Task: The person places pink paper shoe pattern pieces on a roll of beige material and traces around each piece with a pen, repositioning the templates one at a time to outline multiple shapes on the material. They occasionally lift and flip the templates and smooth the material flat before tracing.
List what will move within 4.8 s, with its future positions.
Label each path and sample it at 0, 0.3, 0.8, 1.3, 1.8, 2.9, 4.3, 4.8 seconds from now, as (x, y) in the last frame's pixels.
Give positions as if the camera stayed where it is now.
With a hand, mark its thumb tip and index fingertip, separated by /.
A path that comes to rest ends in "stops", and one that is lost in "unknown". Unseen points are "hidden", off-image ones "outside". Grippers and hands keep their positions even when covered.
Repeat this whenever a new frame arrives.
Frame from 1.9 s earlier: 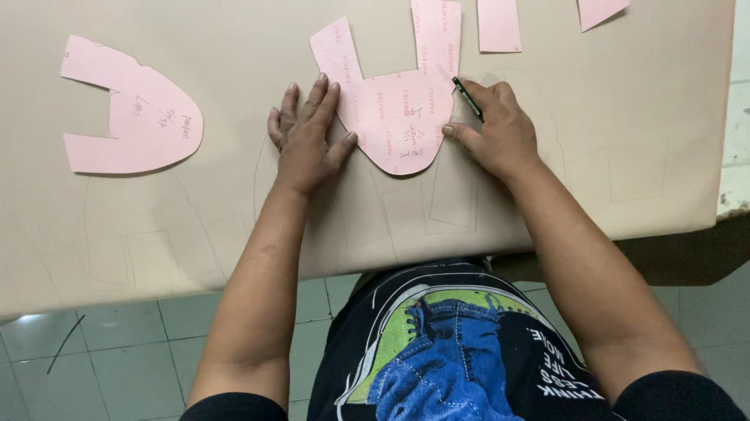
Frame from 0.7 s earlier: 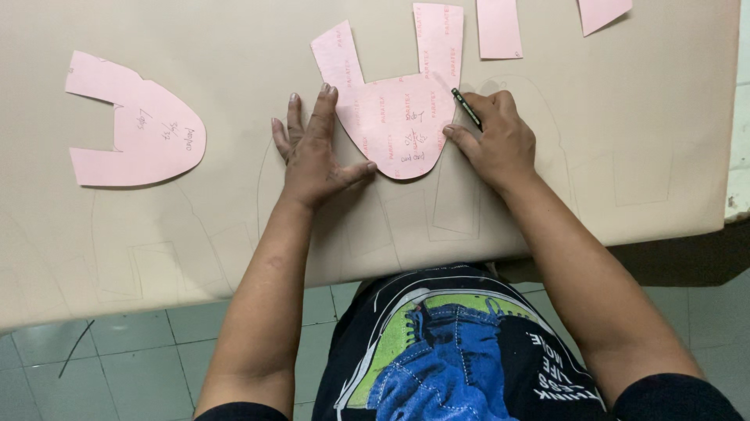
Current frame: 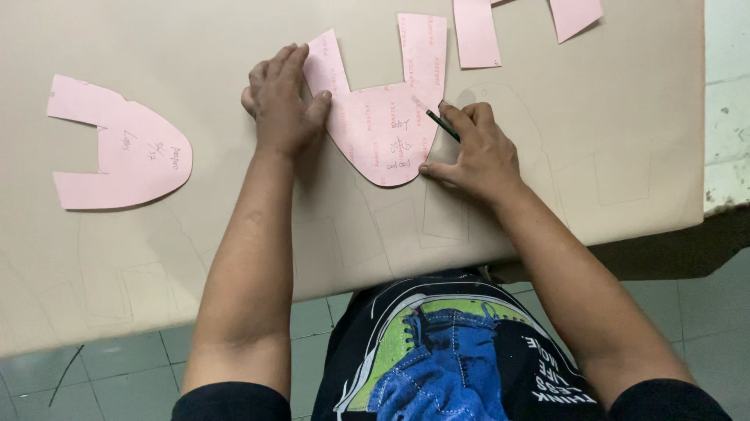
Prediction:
left hand: (331, 97)/(300, 43) (314, 76)/(295, 32) (314, 69)/(306, 36) (314, 70)/(313, 39) (313, 73)/(310, 41) (369, 172)/(339, 129) (375, 169)/(334, 115) (380, 163)/(361, 108)
right hand: (424, 173)/(445, 106) (425, 170)/(445, 106) (426, 167)/(444, 109) (425, 169)/(444, 108) (424, 171)/(443, 112) (428, 165)/(444, 108) (433, 154)/(436, 133) outside

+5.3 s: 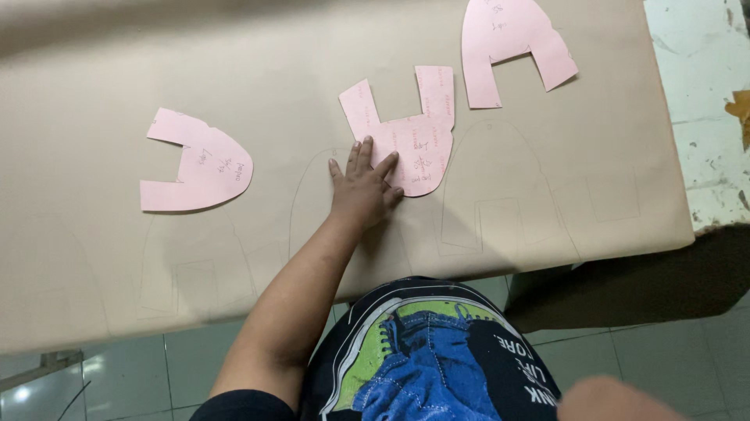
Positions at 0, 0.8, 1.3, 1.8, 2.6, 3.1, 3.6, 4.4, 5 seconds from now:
pink shoe template with red print: (410, 150) (410, 150) (410, 150) (410, 150) (410, 150) (410, 150) (401, 139) (20, 259) (69, 216)
plain pink shoe template: (211, 168) (211, 168) (211, 168) (211, 168) (211, 168) (211, 168) (211, 168) (194, 166) (236, 162)
dark green pen: hidden (537, 208) (563, 211) (565, 209) (576, 198) (490, 195) (464, 178) (285, 136) (363, 174)
left hand: (401, 191)/(394, 155) (302, 238)/(283, 212) (312, 240)/(300, 214) unknown
right hand: (562, 407)/(549, 387) (519, 210)/(531, 225) (540, 195)/(537, 206) (544, 192)/(539, 203) (559, 190)/(553, 200) (479, 179)/(473, 185) (448, 167)/(450, 166) (263, 177)/(295, 128) (330, 162)/(348, 161)

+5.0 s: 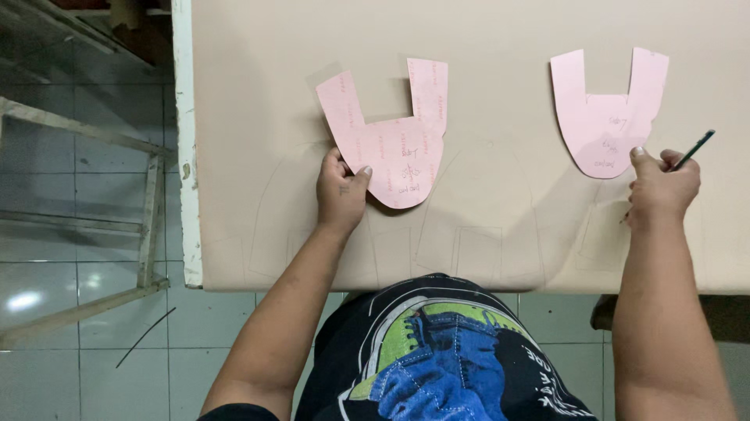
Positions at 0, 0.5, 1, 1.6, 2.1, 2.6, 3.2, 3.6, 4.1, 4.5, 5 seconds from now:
pink shoe template with red print: (395, 156) (405, 156) (421, 151) (425, 152) stops
plain pink shoe template: (606, 129) (634, 125) (634, 125) (634, 125) (634, 125) (645, 116) (647, 97) (403, 101) (274, 105) stops
dark green pen: (680, 164) (469, 156) (483, 155) (484, 159) (484, 161) (657, 137) (684, 169) (500, 158) (545, 164) (551, 154) (574, 144)
left hand: (365, 168)/(351, 145) (359, 176)/(333, 133) (384, 180)/(369, 140) (398, 188)/(380, 141) (398, 189)/(378, 143) (400, 192)/(382, 147) (405, 189)/(390, 156) (367, 149)/(359, 134) (273, 140)/(252, 130) (278, 142)/(245, 124) (276, 143)/(244, 126)
right hand: (629, 142)/(645, 144) (445, 188)/(467, 142) (459, 185)/(478, 142) (459, 188)/(480, 146) (460, 189)/(480, 148) (601, 134)/(645, 131) (675, 104)/(681, 110) (476, 161)/(476, 148) (519, 174)/(526, 167) (537, 155)/(545, 155) (564, 139)/(573, 139)

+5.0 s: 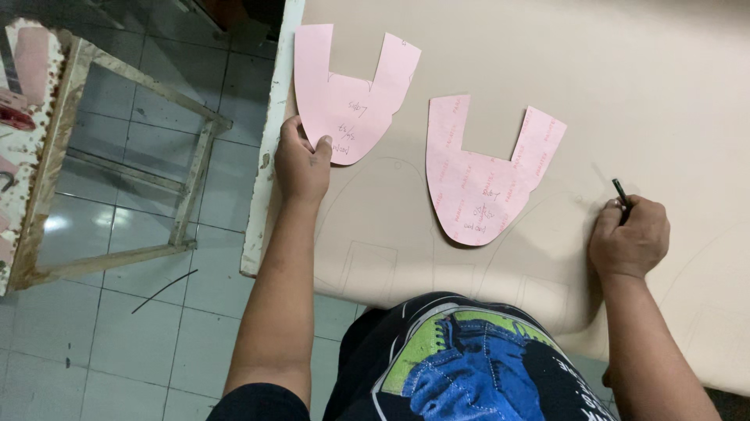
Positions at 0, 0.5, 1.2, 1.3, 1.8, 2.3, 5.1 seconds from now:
dark green pen: (625, 202) (623, 203) (624, 203) (623, 202) (624, 202) (624, 200) (741, 142)
left hand: (328, 139)/(301, 117) (325, 142)/(301, 123) (321, 135)/(302, 118) (320, 136)/(301, 118) (319, 137)/(298, 119) (318, 138)/(298, 121) (342, 107)/(330, 108)
right hand: (616, 195)/(625, 198) (615, 203)/(624, 203) (614, 197)/(624, 201) (614, 197)/(625, 200) (615, 197)/(625, 200) (616, 199)/(624, 200) (717, 63)/(722, 63)

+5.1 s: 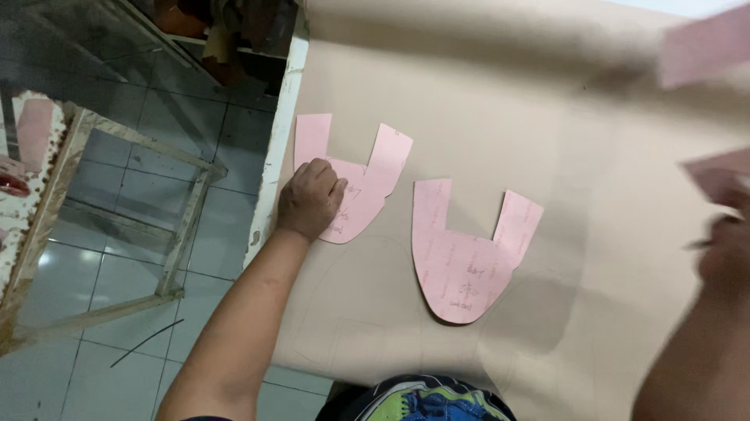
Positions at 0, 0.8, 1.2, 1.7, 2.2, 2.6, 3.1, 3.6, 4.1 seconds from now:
larger pink shoe template: (724, 105) (409, 81) (409, 86) (408, 86) (408, 87) (410, 88) (408, 91) (434, 177) (434, 177)
dark green pen: (709, 242) (459, 128) (461, 130) (464, 130) (456, 131) (455, 136) (453, 137) (489, 272) (537, 381)
left hand: (345, 182)/(333, 182) (347, 174)/(346, 154) (347, 174)/(344, 155) (348, 174)/(347, 157) (349, 175)/(349, 155) (347, 177)/(348, 157) (348, 176)/(347, 156) (350, 172)/(349, 151) (348, 177)/(347, 141)
right hand: (682, 170)/(686, 170) (447, 152)/(462, 139) (448, 155)/(471, 131) (449, 154)/(468, 130) (450, 155)/(468, 132) (448, 158)/(468, 136) (445, 157)/(466, 134) (479, 262)/(499, 247) (517, 374)/(550, 365)

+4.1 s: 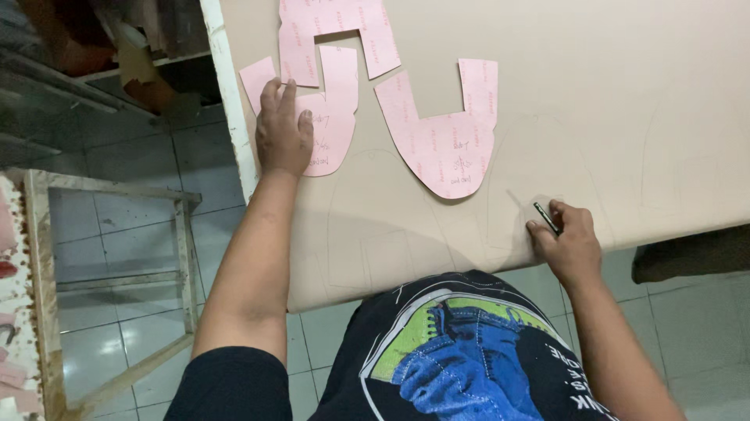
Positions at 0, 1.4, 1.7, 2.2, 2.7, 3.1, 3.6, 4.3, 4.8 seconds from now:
pink shoe template with red print: (446, 150) (446, 150) (440, 151) (442, 151) (441, 152) (445, 153) (520, 171) (674, 253) outside
dark green pen: (548, 220) (498, 82) (490, 70) (500, 69) (495, 64) (476, 73) (587, 109) outside outside
left hand: (307, 109)/(291, 74) (436, 200)/(393, 159) (435, 205)/(399, 167) (435, 204)/(390, 160) (434, 205)/(391, 159) (428, 208)/(384, 162) (423, 195)/(387, 151) (440, 191)/(407, 151) (461, 198)/(434, 152)
right hand: (529, 222)/(553, 203) (480, 98)/(492, 59) (469, 99)/(485, 53) (477, 98)/(485, 65) (479, 97)/(484, 63) (464, 93)/(481, 59) (568, 115)/(583, 98) (738, 201)/(734, 196) outside

